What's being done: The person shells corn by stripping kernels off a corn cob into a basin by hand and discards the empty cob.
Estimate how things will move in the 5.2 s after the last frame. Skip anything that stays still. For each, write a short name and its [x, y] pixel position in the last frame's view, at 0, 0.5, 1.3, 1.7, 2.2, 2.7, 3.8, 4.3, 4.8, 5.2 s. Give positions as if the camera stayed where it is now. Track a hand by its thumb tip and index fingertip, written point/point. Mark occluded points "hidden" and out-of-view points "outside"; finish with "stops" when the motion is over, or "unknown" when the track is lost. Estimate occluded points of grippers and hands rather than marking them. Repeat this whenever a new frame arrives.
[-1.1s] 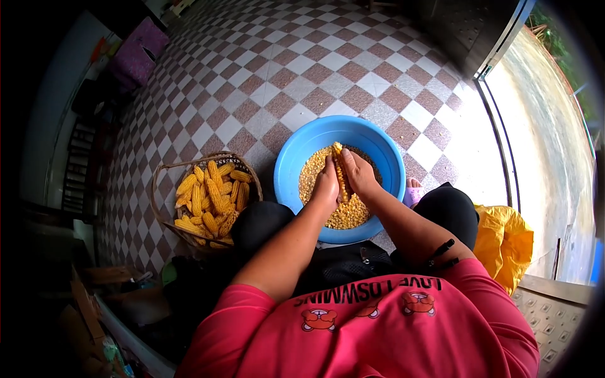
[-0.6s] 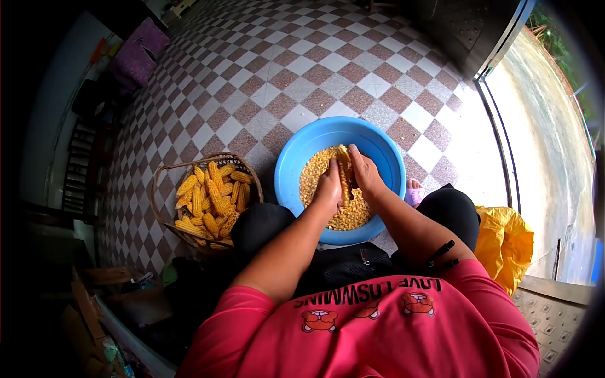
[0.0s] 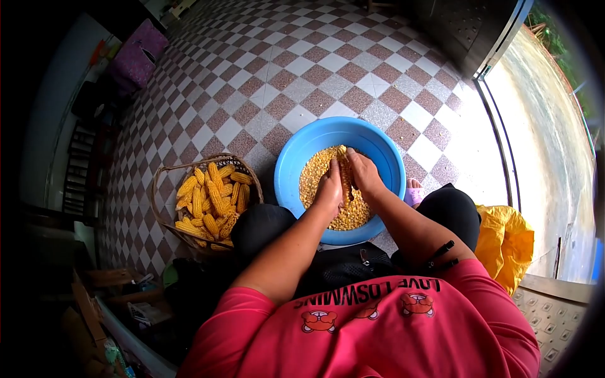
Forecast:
corn cob: [344, 175] [344, 177] [342, 178] [341, 180] [340, 178] [339, 176] [330, 172] [337, 178] [344, 178] [345, 178]
left hand: [330, 160]/[349, 170] [332, 162]/[350, 169] [329, 162]/[347, 168] [330, 164]/[348, 168] [328, 162]/[345, 168] [330, 162]/[345, 171] [314, 159]/[331, 159] [324, 162]/[341, 164] [332, 161]/[346, 165] [336, 160]/[343, 165]
right hand: [352, 149]/[344, 162] [351, 155]/[346, 166] [348, 159]/[345, 169] [345, 162]/[347, 170] [342, 163]/[346, 172] [348, 163]/[345, 171] [343, 164]/[345, 175] [340, 170]/[345, 175] [348, 162]/[348, 170] [351, 161]/[348, 171]

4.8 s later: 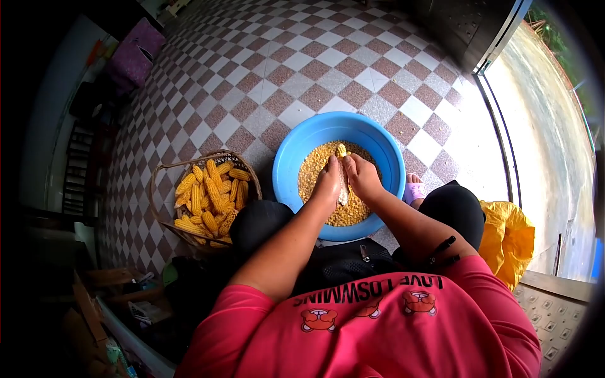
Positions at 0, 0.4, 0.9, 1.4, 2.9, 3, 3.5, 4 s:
corn cob: [342, 174] [344, 174] [345, 174] [344, 173] [327, 162] [322, 161] [328, 160] [339, 161]
left hand: [331, 156]/[345, 161] [335, 156]/[341, 160] [336, 156]/[338, 158] [334, 156]/[341, 159] [314, 149]/[331, 154] [308, 147]/[325, 153] [311, 148]/[324, 151] [321, 155]/[330, 160]
right hand: [346, 157]/[347, 166] [350, 156]/[346, 166] [347, 158]/[345, 166] [348, 157]/[345, 167] [334, 178]/[336, 182] [336, 172]/[337, 177] [330, 184]/[330, 170] [350, 176]/[336, 172]

